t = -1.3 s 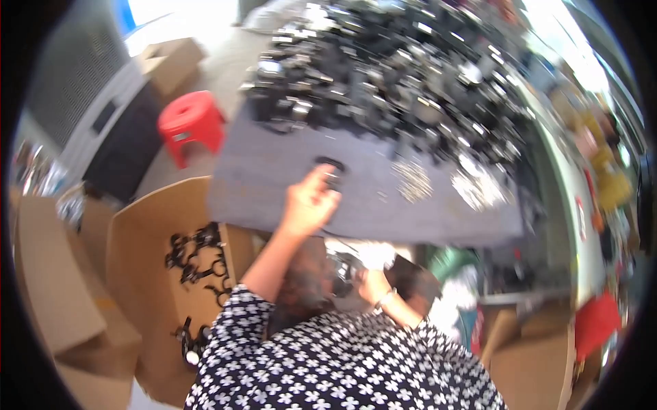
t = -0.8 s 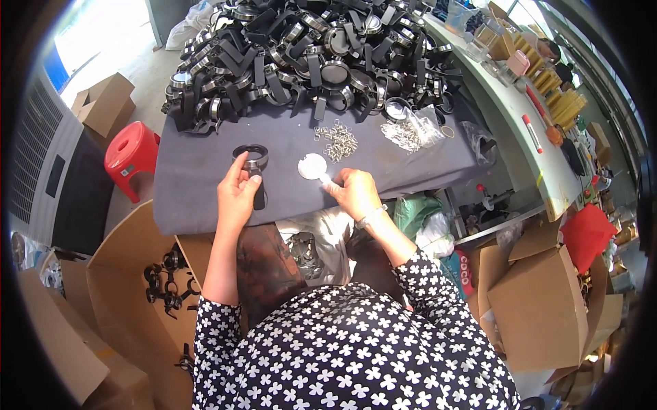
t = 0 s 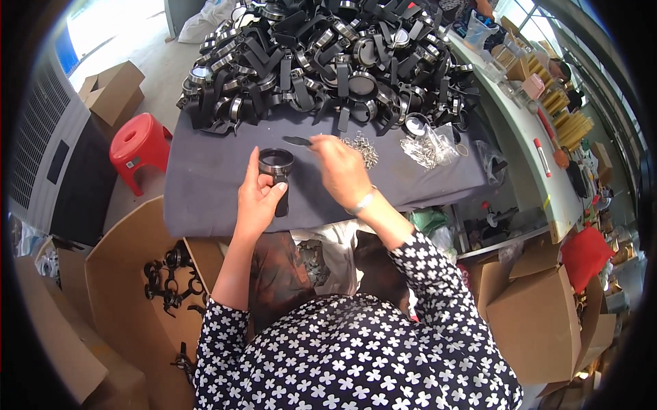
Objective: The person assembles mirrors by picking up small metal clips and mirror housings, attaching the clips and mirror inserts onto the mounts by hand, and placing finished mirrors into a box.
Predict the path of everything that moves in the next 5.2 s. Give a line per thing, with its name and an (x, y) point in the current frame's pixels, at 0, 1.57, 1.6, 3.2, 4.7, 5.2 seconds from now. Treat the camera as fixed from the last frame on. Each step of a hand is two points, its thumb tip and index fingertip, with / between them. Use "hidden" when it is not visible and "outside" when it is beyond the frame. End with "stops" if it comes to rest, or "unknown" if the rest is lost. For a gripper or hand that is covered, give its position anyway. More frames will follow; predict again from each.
round shiny metal lid with tab: (297, 140) (271, 157) (271, 157) (272, 157) (274, 159) (278, 155)
left hand: (283, 186)/(259, 152) (285, 189)/(275, 163) (285, 189)/(275, 163) (285, 190)/(279, 169) (267, 175)/(271, 164) (272, 173)/(275, 161)
right hand: (323, 156)/(317, 148) (288, 177)/(290, 172) (289, 176)/(291, 171) (286, 183)/(289, 177) (330, 179)/(328, 176) (299, 153)/(301, 150)

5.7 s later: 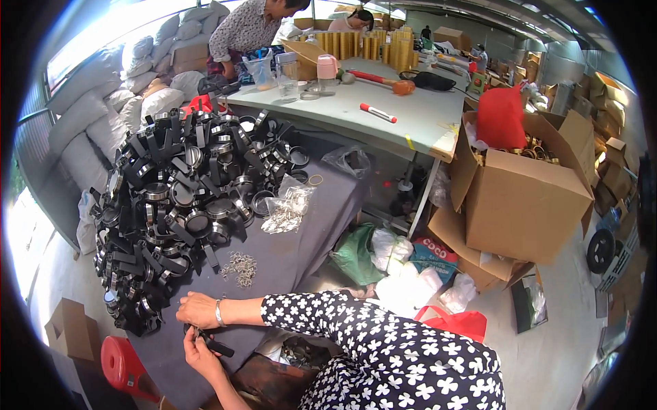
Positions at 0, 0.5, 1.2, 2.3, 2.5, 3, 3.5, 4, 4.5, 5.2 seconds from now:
right hand: (190, 326)/(191, 321) (191, 308)/(188, 305) (232, 294)/(232, 289) (209, 328)/(206, 326) (208, 332)/(204, 330) (204, 334)/(202, 333) (209, 336)/(207, 331) (284, 227)/(284, 225) (266, 238)/(268, 234) (266, 234)/(269, 232)

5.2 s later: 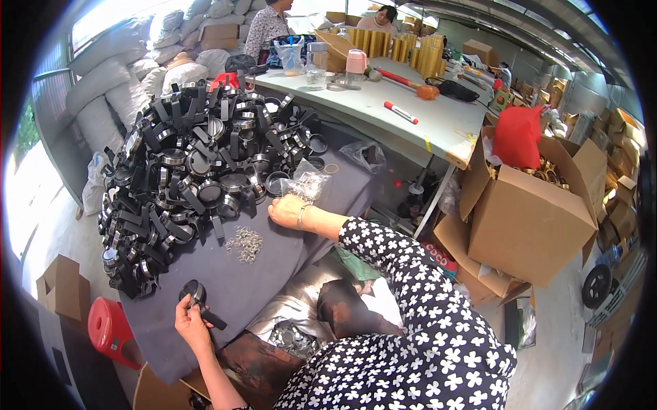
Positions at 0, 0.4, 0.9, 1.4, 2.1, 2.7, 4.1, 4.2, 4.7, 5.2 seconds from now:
black ring housing with handle: (196, 298) (197, 297) (197, 300) (197, 296) (198, 297) (192, 305) (212, 295) (195, 292) (202, 301) (201, 303)
right hand: (276, 214)/(279, 212) (281, 214)/(284, 212) (279, 214)/(280, 212) (228, 269)/(219, 264) (204, 295)/(205, 294) (194, 301)/(197, 302) (209, 295)/(210, 293) (199, 292)/(202, 289) (207, 299)/(210, 295) (206, 305)/(206, 284)

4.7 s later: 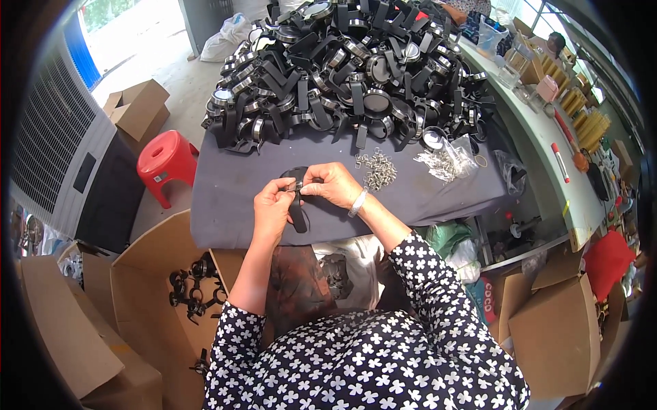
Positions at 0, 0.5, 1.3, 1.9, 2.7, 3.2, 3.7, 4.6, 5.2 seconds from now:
black ring housing with handle: (297, 189) (294, 190) (290, 181) (298, 186) (293, 189) (280, 210) (311, 191) (230, 377) hidden
round shiny metal lid with tab: (296, 174) (298, 178) (294, 174) (303, 178) hidden hidden (308, 184) hidden hidden
small flat black tool: hidden hidden hidden hidden hidden hidden hidden (335, 178) (338, 193)
left hand: (292, 193)/(294, 181) (287, 190)/(291, 180) (283, 184)/(283, 184) (286, 186)/(284, 183) (290, 185)/(290, 186) (283, 213)/(278, 206) (305, 196)/(293, 189) (233, 380)/(233, 384) (256, 259)/(250, 248)
right hand: (304, 191)/(309, 189) (298, 195)/(311, 176) (295, 193)/(309, 173) (335, 180)/(337, 180) (301, 191)/(301, 183) (288, 212)/(288, 200) (318, 176)/(320, 175) (339, 179)/(344, 178) (342, 196)/(348, 195)

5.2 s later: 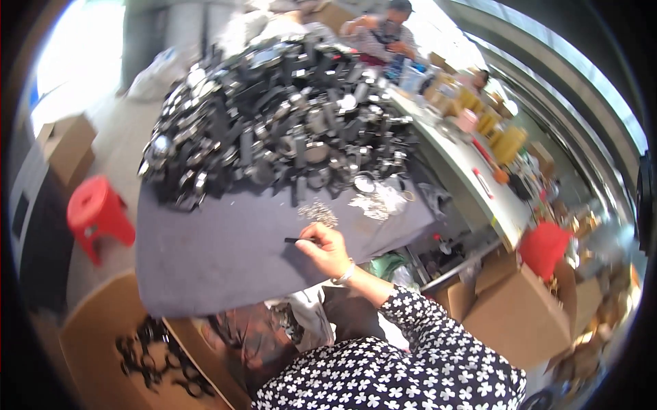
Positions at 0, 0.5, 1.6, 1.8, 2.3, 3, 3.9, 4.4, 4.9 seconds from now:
black ring housing with handle: hidden hidden (243, 263) (258, 254) (265, 222) (255, 225) (260, 222) (249, 239) (259, 230)
small flat black tool: (294, 241) (300, 229) hidden hidden hidden (365, 221) hidden hidden hidden
left hand: (204, 314)/(197, 303) (161, 345)/(154, 338) (237, 228)/(240, 230) (250, 223)/(254, 228) (272, 248)/(256, 217) (256, 239)/(246, 218) (270, 245)/(257, 219) (272, 268)/(252, 242) (280, 249)/(263, 226)
right hand: (298, 243)/(304, 242) (303, 234)/(309, 233) (302, 307)/(292, 302) (311, 290)/(300, 280) (277, 257)/(280, 258) (353, 223)/(352, 226) (280, 325)/(281, 324) (264, 316)/(265, 314) (251, 329)/(252, 325)

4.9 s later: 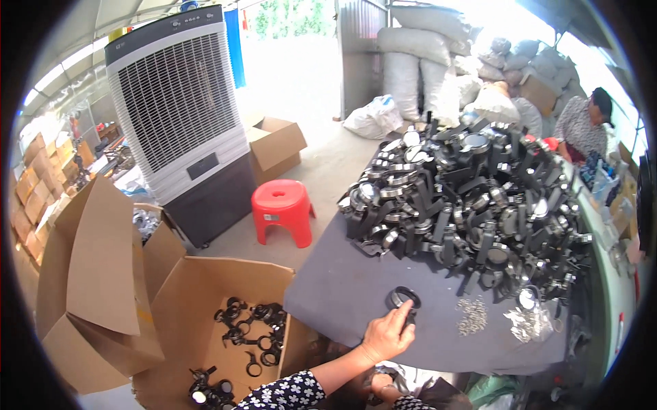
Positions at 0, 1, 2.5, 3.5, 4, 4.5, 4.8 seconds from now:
round shiny metal lid with tab: hidden (428, 332) (403, 292) stops
left hand: (411, 325)/(409, 301) (413, 314)/(410, 288) (398, 316)/(391, 281) (388, 304)/(393, 293) (394, 299)/(400, 291) stops
right hand: (344, 370)/(347, 369) (423, 359)/(422, 354) (410, 305)/(410, 302) (397, 311)/(400, 306) (459, 301)/(460, 298) (454, 300)/(454, 299) (462, 290)/(463, 287)

